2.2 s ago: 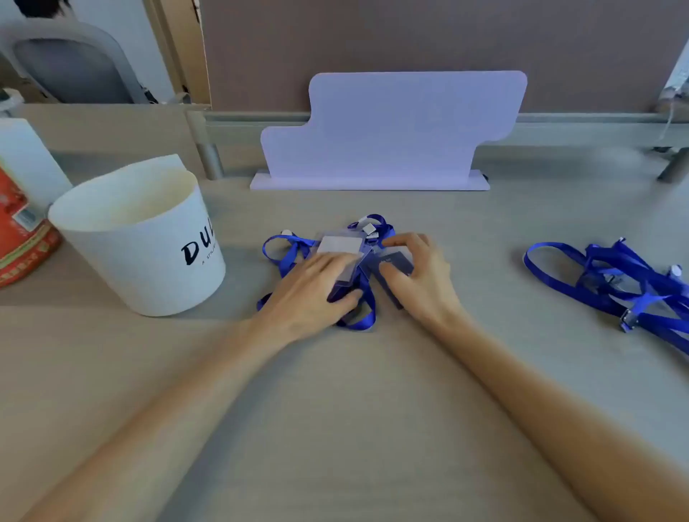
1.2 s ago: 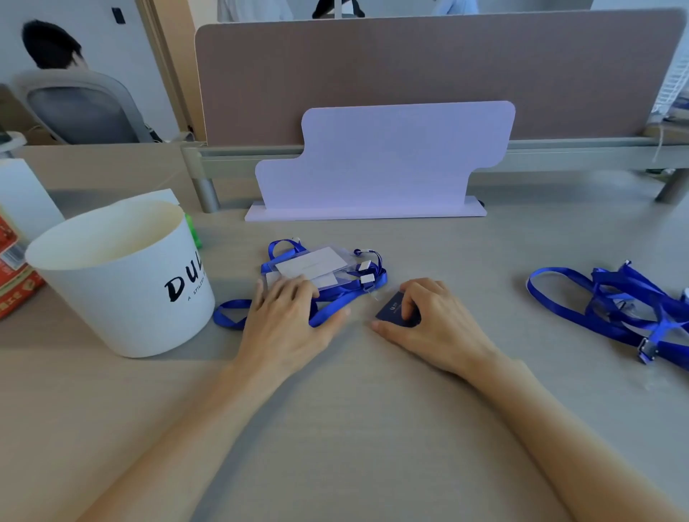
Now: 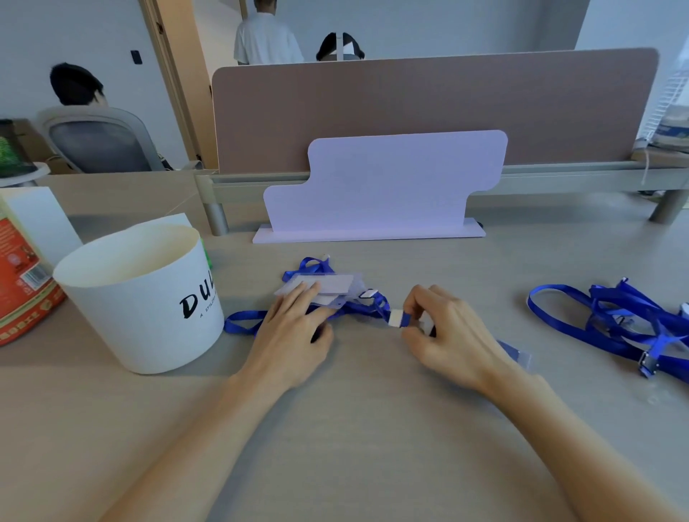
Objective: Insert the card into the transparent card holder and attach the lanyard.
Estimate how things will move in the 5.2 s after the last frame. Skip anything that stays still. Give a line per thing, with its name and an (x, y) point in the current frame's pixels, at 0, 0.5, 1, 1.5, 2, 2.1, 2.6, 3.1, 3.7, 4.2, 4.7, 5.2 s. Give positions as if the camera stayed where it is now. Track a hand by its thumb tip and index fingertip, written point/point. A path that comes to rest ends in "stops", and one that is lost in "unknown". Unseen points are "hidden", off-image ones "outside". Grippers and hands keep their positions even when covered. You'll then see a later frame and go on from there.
clear card holder with navy card: (479, 347) (443, 356) (460, 270) (510, 322) (540, 349) (524, 354) (466, 375) (416, 363) (397, 360) (411, 341) (413, 331) (400, 348)
blue lanyard: (355, 308) (366, 341) (376, 240) (414, 264) (384, 199) (367, 204) (295, 314) (257, 357) (249, 361) (311, 352) (296, 337) (162, 420)
left hand: (326, 323)/(337, 309) (395, 304)/(397, 297) (312, 276)/(309, 266) (401, 295)/(406, 275) (334, 210)/(352, 213) (313, 213)/(333, 213) (242, 323)/(250, 300) (347, 352)/(356, 342) (342, 339)/(340, 354) (320, 360)/(339, 332) (307, 350)/(298, 352) (346, 345)/(353, 343)
right hand: (409, 326)/(409, 324) (409, 285)/(409, 289) (463, 204)/(473, 203) (499, 241)/(515, 241) (523, 266)/(512, 278) (511, 279)/(493, 290) (400, 314)/(400, 322) (380, 345)/(370, 341) (357, 378)/(360, 360) (377, 362)/(387, 318) (378, 343)/(393, 308) (370, 379)/(372, 329)

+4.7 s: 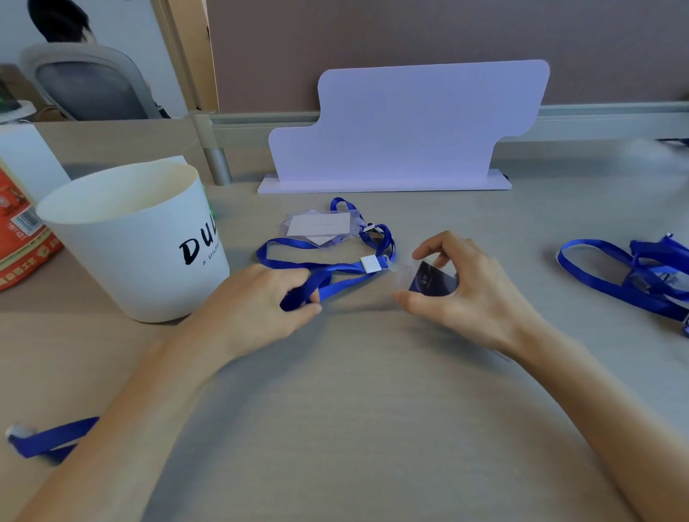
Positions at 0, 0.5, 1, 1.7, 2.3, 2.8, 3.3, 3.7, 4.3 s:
clear card holder with navy card: (436, 283) (420, 300) (413, 314) (411, 320) (409, 322) (408, 321) (407, 320) (407, 318) (411, 322)
blue lanyard: (307, 287) (166, 368) (166, 358) (175, 350) (172, 353) stops
left hand: (318, 301)/(309, 303) (362, 296)/(369, 295) (356, 307)/(359, 314) (365, 319)/(361, 330) (374, 321)/(366, 331) (366, 320)/(366, 325) stops
right hand: (397, 295)/(413, 258) (388, 332)/(390, 280) (386, 344)/(366, 295) (373, 326)/(373, 325) (375, 331)/(373, 330) (371, 327)/(367, 326) (375, 326)/(371, 324) (374, 324)/(374, 326) (380, 322)/(376, 324)

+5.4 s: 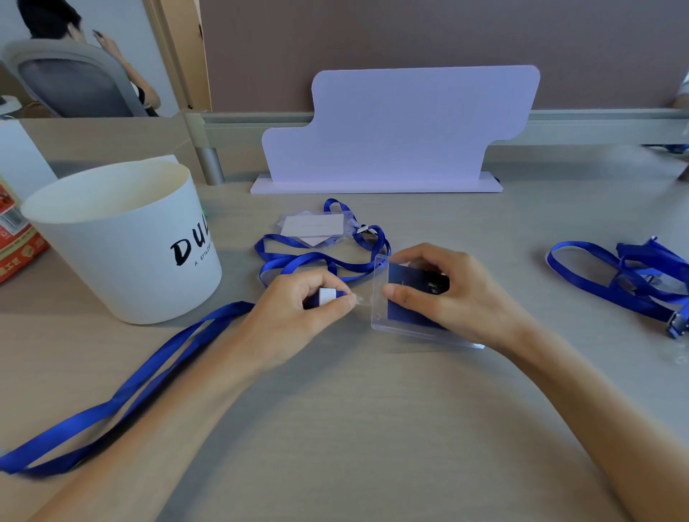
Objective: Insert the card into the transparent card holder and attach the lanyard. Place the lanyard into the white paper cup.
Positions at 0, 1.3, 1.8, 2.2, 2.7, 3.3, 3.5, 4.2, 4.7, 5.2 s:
clear card holder with navy card: (420, 301) (432, 326) stops
blue lanyard: (162, 364) (169, 367) (347, 262) (352, 276) (371, 228) (94, 97) (108, 147) (106, 210) stops
left hand: (355, 296)/(353, 304) (343, 282)/(345, 315) (304, 272)/(310, 288) (339, 277)/(341, 280) (316, 252)/(324, 271) (20, 54)/(71, 104) (66, 131)/(86, 146) (272, 172)/(297, 145) (474, 263)/(491, 253) (623, 307)/(638, 302)
right hand: (387, 287)/(388, 263) (397, 269)/(394, 276) (473, 211)/(461, 227) (373, 293)/(368, 257) (424, 216)/(406, 237) (86, 89)/(120, 149) (93, 136)/(123, 171) (320, 157)/(301, 150) (527, 257)/(508, 242) (675, 310)/outside

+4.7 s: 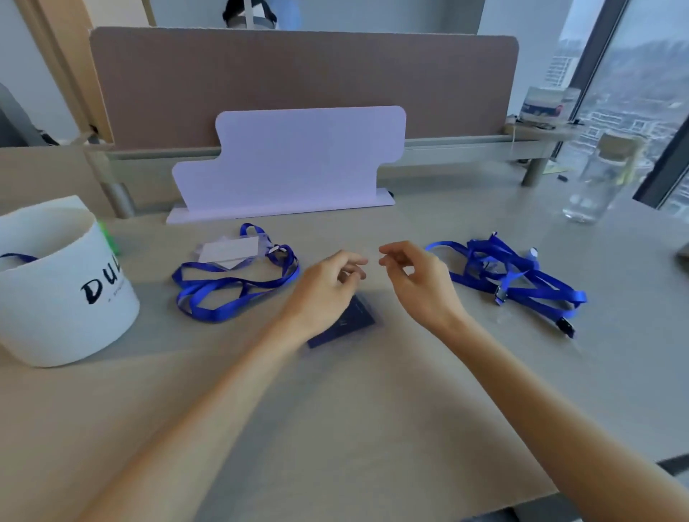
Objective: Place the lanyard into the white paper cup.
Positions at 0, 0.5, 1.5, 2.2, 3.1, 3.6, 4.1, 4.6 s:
clear card holder with navy card: (342, 322) (342, 322) (342, 322) (342, 322) (342, 322) (342, 322) (342, 322) (326, 326)
blue lanyard: (504, 267) (491, 264) (461, 246) (256, 288) (195, 319) (152, 351) (152, 358) (143, 361)
left hand: (355, 269)/(369, 259) (463, 288)/(473, 282) (482, 202)/(492, 193) (179, 273)/(201, 269) (251, 302)/(253, 311) (260, 298)/(264, 308) (260, 286)/(263, 319) (266, 310)/(265, 322)
right hand: (393, 260)/(380, 250) (496, 285)/(514, 289) (512, 311)/(512, 313) (336, 270)/(339, 270) (301, 294)/(297, 282) (299, 301)/(295, 285) (319, 295)/(299, 308) (313, 354)/(299, 305)

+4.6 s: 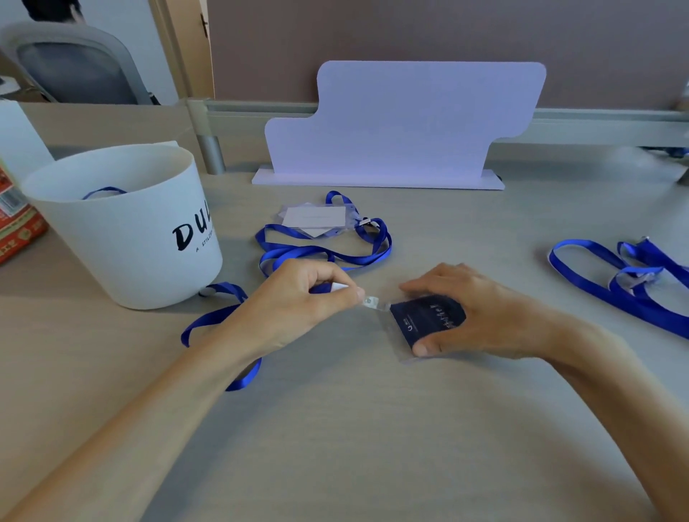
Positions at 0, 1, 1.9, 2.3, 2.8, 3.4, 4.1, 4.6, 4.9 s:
clear card holder with navy card: (431, 321) (426, 310) (424, 311) (425, 314) (426, 317) (424, 319) (441, 372) stops
blue lanyard: (221, 321) (226, 317) (229, 316) (230, 315) (231, 314) (240, 312) stops
left hand: (365, 289)/(360, 303) (360, 279)/(364, 294) (383, 286)/(387, 307) (377, 303)/(381, 317) (380, 309)/(368, 327) (382, 307)/(382, 316) (374, 314)/(372, 320) stops
right hand: (410, 351)/(395, 289) (393, 324)/(386, 255) (386, 308)/(390, 262) (386, 312)/(388, 269) (388, 313)/(388, 274) (389, 309)/(381, 291) (385, 312)/(382, 312) (388, 317)/(380, 317) (391, 315)/(384, 318)

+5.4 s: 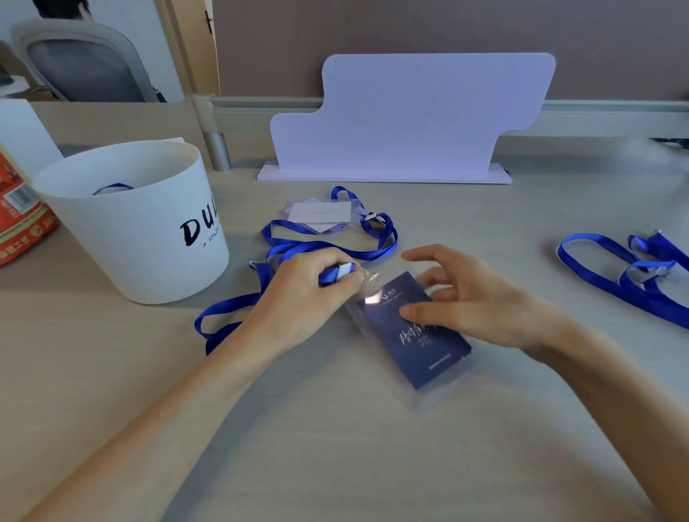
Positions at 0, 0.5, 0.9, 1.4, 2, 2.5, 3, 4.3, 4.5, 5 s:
clear card holder with navy card: (415, 332) (454, 284) (505, 285) (522, 211) (525, 196) (517, 201) stops
blue lanyard: (235, 309) (248, 308) (311, 321) (445, 338) (575, 307) (591, 300) (667, 315) outside outside outside
left hand: (360, 271)/(362, 282) (399, 307)/(388, 323) (471, 285)/(464, 268) (503, 233)/(495, 232) (529, 204)/(517, 215) (527, 214)/(520, 206) (523, 210)/(519, 206) (581, 251)/(577, 227) (606, 279)/(597, 249) (592, 359)/(587, 335)
right hand: (400, 309)/(395, 260) (478, 255)/(496, 232) (546, 253)/(548, 244) (629, 237)/(631, 275) (562, 224)/(550, 223) (566, 225)/(551, 230) (633, 283)/(606, 273) outside outside outside

